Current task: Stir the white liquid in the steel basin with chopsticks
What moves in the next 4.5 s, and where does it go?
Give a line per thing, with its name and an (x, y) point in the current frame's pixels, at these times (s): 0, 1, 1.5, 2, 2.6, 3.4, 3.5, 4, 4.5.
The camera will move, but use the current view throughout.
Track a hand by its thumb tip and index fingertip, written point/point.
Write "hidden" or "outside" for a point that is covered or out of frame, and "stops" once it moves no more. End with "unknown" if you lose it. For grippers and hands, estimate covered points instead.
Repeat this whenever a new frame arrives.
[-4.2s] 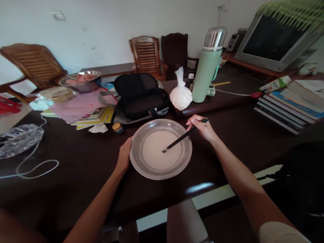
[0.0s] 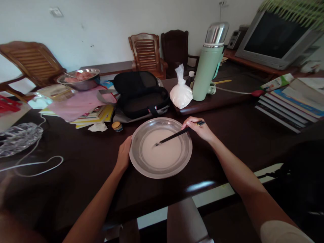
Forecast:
pair of black chopsticks: (180, 133) (180, 134) (186, 132) (181, 134) (183, 135) (182, 131) (185, 133) (180, 134) (184, 133)

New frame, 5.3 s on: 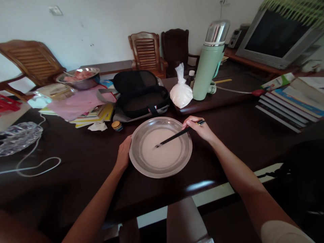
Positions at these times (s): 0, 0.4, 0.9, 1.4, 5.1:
left hand: (130, 135)/(139, 135) (131, 135)/(139, 135) (131, 135)/(139, 136) (131, 135)/(139, 136) (111, 172)/(117, 165)

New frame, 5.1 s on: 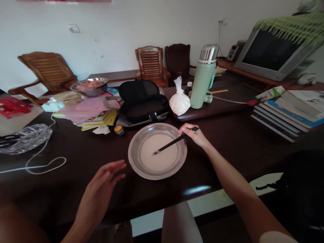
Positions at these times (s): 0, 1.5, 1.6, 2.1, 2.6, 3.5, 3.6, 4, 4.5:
pair of black chopsticks: (176, 140) (178, 137) (184, 137) (181, 140) (178, 137) (182, 139) (177, 139) (178, 136) (183, 138)
left hand: (111, 171)/(117, 166) (134, 142)/(140, 139) stops
right hand: (182, 128)/(180, 133) (185, 126)/(184, 132) (189, 123)/(186, 129) (186, 125)/(184, 131) (184, 126)/(183, 130) (186, 125)/(185, 130) (184, 127)/(182, 132) (184, 127)/(182, 132) (187, 124)/(185, 130)

